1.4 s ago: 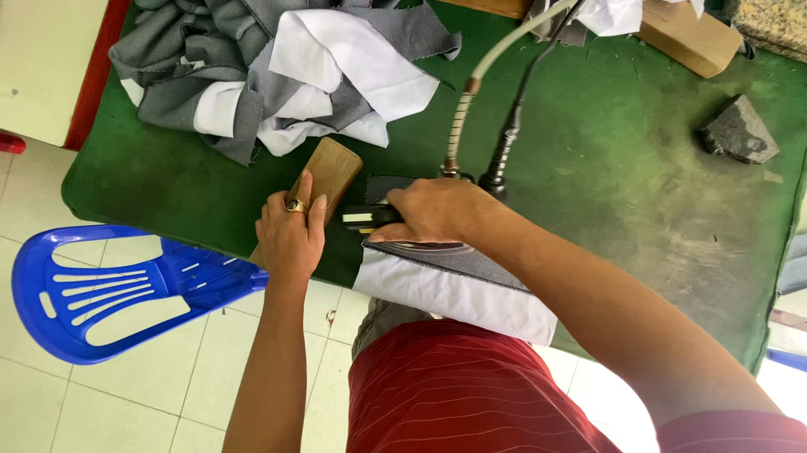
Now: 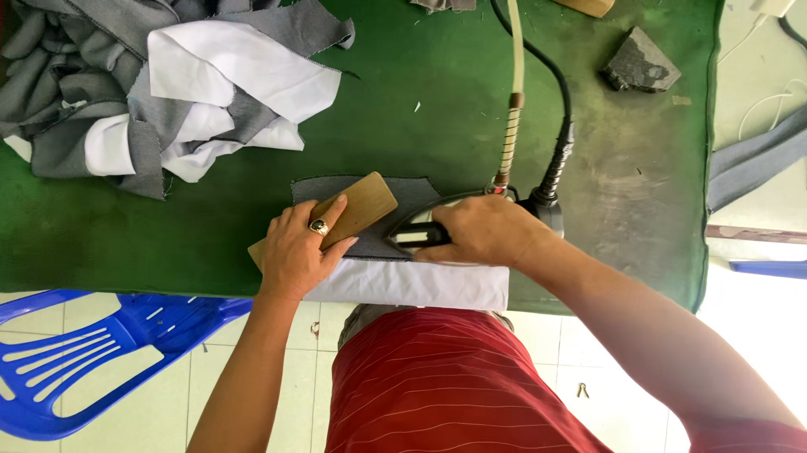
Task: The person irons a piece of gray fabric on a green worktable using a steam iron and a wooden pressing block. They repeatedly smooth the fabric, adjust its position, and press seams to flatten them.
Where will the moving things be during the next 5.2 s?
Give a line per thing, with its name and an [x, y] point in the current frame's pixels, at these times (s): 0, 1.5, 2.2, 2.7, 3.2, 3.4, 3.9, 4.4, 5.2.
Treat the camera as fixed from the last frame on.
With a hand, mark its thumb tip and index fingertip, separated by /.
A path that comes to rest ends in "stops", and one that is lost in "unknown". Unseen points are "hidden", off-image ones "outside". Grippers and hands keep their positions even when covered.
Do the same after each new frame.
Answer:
black steam iron: [477, 229] [484, 223] [533, 224] [600, 221] [643, 128] [642, 124] [646, 130] stops
wooden pressing block: [323, 224] [318, 220] [310, 216] [447, 242] [407, 229] [242, 213] [198, 203] stops
gray and white sewn fabric piece: [397, 252] [397, 252] [397, 252] [397, 252] [397, 252] [397, 252] [400, 246] [413, 170] [418, 204]
left hand: [351, 240]/[344, 198] [352, 235]/[337, 193] [338, 233]/[326, 186] [471, 269]/[487, 233] [431, 255]/[443, 216] [280, 218]/[255, 179] [317, 194]/[330, 170] [245, 184]/[273, 177] [369, 294]/[360, 264]
right hand: [424, 261]/[448, 233] [444, 250]/[452, 225] [498, 211]/[520, 195] [579, 195]/[595, 204] [691, 62]/[678, 95] [639, 96]/[697, 44] [472, 246]/[480, 233] [580, 188]/[572, 176] [673, 114]/[727, 95]

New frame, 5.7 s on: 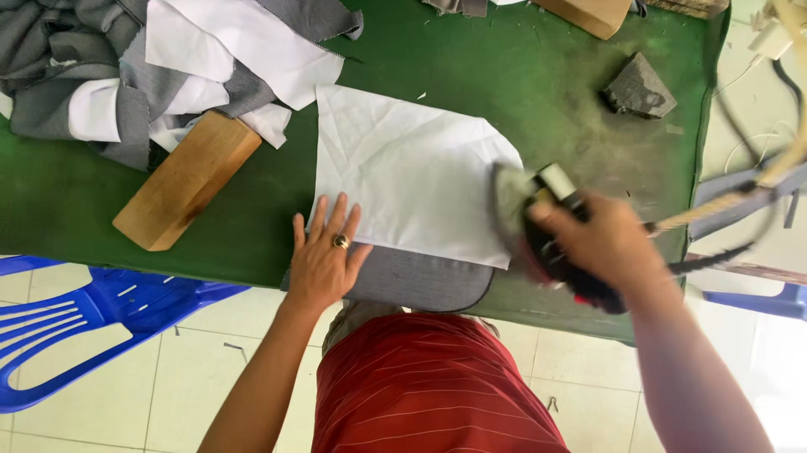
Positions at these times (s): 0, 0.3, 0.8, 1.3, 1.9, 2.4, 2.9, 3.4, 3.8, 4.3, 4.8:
black steam iron: [557, 237] [439, 262] [503, 244] [500, 247] [382, 229] [338, 217] [381, 250] [385, 203] [391, 175] [356, 192] [330, 194]
left hand: [369, 248]/[358, 207] [361, 239]/[347, 198] [358, 245]/[333, 201] [377, 279]/[355, 232] [342, 299]/[310, 265] [353, 320]/[328, 283] [332, 304]/[302, 273] [333, 141]/[340, 112] [360, 120]/[353, 108] [234, 94]/[226, 81] [360, 291]/[324, 257]
right hand: [536, 208]/[557, 227] [390, 277]/[427, 268] [473, 210]/[506, 219] [456, 257]/[490, 243] [327, 259]/[360, 233] [273, 246]/[311, 217] [324, 283]/[357, 254] [321, 217]/[369, 197] [335, 186]/[376, 170] [293, 230]/[326, 204] [263, 221]/[300, 195]

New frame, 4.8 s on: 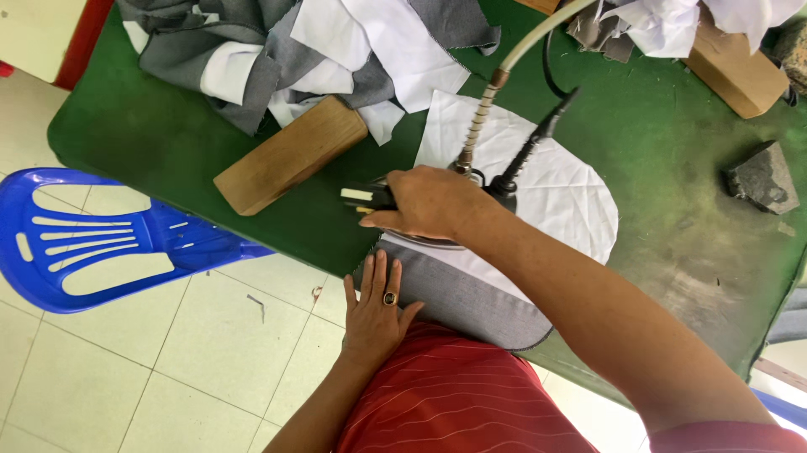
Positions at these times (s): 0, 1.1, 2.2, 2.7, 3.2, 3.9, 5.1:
black steam iron: [429, 208] [477, 266] [577, 213] [592, 259] [575, 270] [576, 301] [571, 199]
left hand: [422, 303]/[398, 262] [401, 269]/[373, 235] [546, 370]/[568, 322] [505, 272]/[506, 227] [473, 232]/[472, 191] [465, 221]/[453, 175] [495, 117]/[499, 89]
right hand: [366, 222]/[400, 201] [419, 268]/[459, 259] [546, 167]/[569, 183] [556, 230]/[582, 236] [527, 255]/[555, 257] [540, 316]/[547, 308] [533, 178]/[549, 179]

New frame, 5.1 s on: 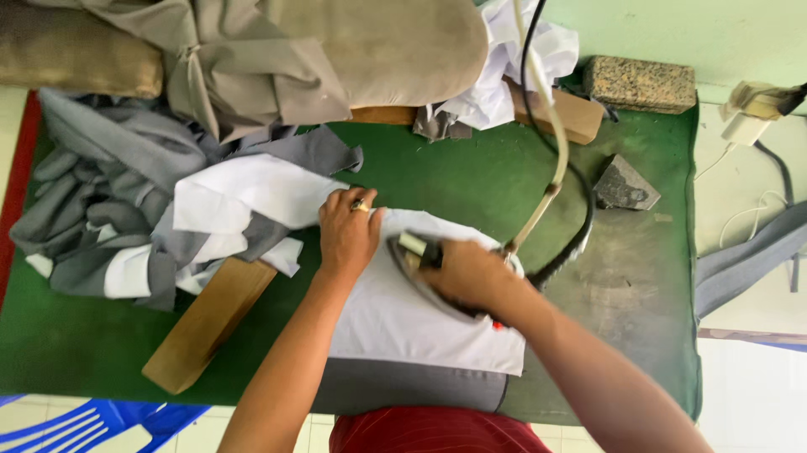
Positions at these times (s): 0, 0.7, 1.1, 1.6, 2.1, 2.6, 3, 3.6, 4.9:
black steam iron: [456, 277] [479, 256] [470, 223] [374, 274] [335, 277] [352, 269] [393, 242] [440, 250] [490, 281]
crumpled white fabric piece: [258, 193] [258, 193] [252, 188] [238, 185] [241, 193] stops
left hand: [382, 214]/[376, 192] [456, 190]/[462, 182] [355, 233]/[343, 200] [311, 238]/[312, 211] [346, 362]/[318, 334] [315, 312]/[294, 283] [356, 251]/[342, 216] [365, 238]/[347, 206] [423, 207]/[405, 189]
right hand: [415, 274]/[435, 263] [415, 254]/[448, 249] [419, 193]/[454, 206] [333, 224]/[371, 237] [285, 228]/[334, 242] [307, 222]/[351, 231] [353, 192]/[389, 204] [408, 197]/[436, 224] [450, 281]/[468, 260]

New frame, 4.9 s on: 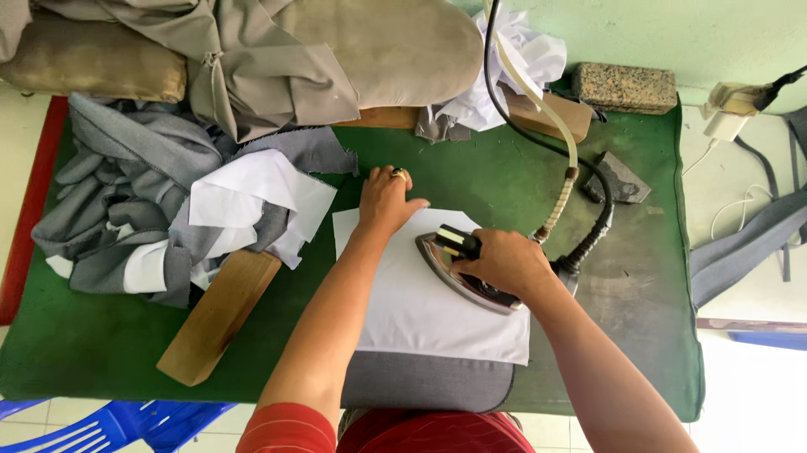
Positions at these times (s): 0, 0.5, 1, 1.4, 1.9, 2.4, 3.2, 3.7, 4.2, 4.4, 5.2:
black steam iron: [492, 269] [496, 262] [491, 258] [439, 228] [372, 241] [374, 288] [402, 320] [463, 327] [503, 323] [507, 325] [483, 277]
left hand: [425, 207]/[407, 190] [425, 199]/[408, 189] [402, 162]/[393, 157] [359, 266]/[335, 238] [372, 326]/[332, 296] [393, 391]/[352, 357] [389, 391]/[351, 358] [425, 388]/[403, 347] [505, 443]/[510, 384] [500, 447]/[510, 386] [455, 374]/[442, 338]
right hand: [454, 269]/[471, 251] [456, 260]/[477, 251] [454, 256]/[474, 247] [406, 232]/[416, 222] [344, 253]/[352, 243] [353, 297]/[361, 298] [379, 345]/[387, 330] [438, 348]/[446, 334] [479, 338]/[486, 330] [482, 341]/[490, 333] [453, 283]/[463, 269]

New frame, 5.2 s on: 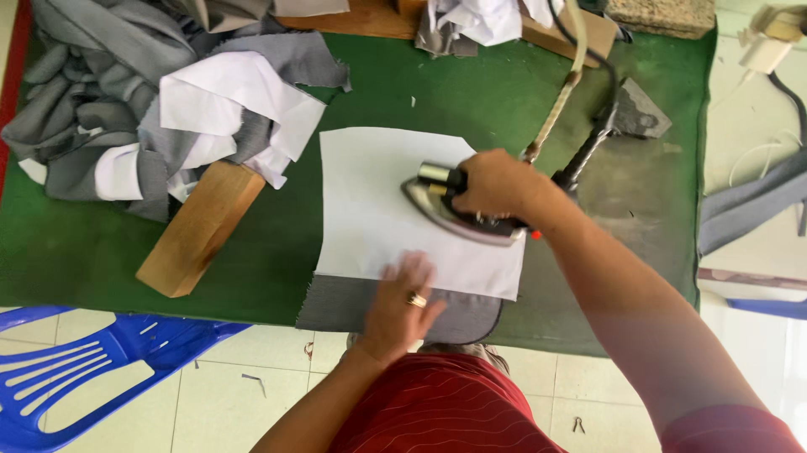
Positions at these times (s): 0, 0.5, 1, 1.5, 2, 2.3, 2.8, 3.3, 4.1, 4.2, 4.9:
black steam iron: [482, 204] [377, 161] [378, 180] [419, 247] [407, 256] [435, 256] [508, 271] [524, 263] [597, 266] [611, 263] [443, 217]
wooden pressing block: [202, 228] [202, 228] [202, 228] [202, 228] [202, 228] [202, 228] [210, 231] [390, 269] [471, 282] [471, 277] [278, 189]
left hand: [446, 302]/[435, 265] [389, 284]/[349, 245] [387, 284]/[346, 245] [387, 307]/[349, 263] [377, 317]/[345, 278] [261, 232]/[218, 203] [244, 222]/[212, 186] [422, 296]/[434, 266] [495, 312]/[520, 285] [495, 308]/[519, 281] [311, 179]/[284, 144]
right hand: [450, 207]/[462, 196] [348, 163]/[357, 154] [354, 189]/[361, 181] [396, 271]/[408, 262] [378, 275]/[394, 268] [409, 275]/[420, 266] [484, 268]/[496, 274] [509, 248]/[517, 240] [564, 247]/[588, 241] [584, 238]/[595, 253] [394, 231]/[422, 218]

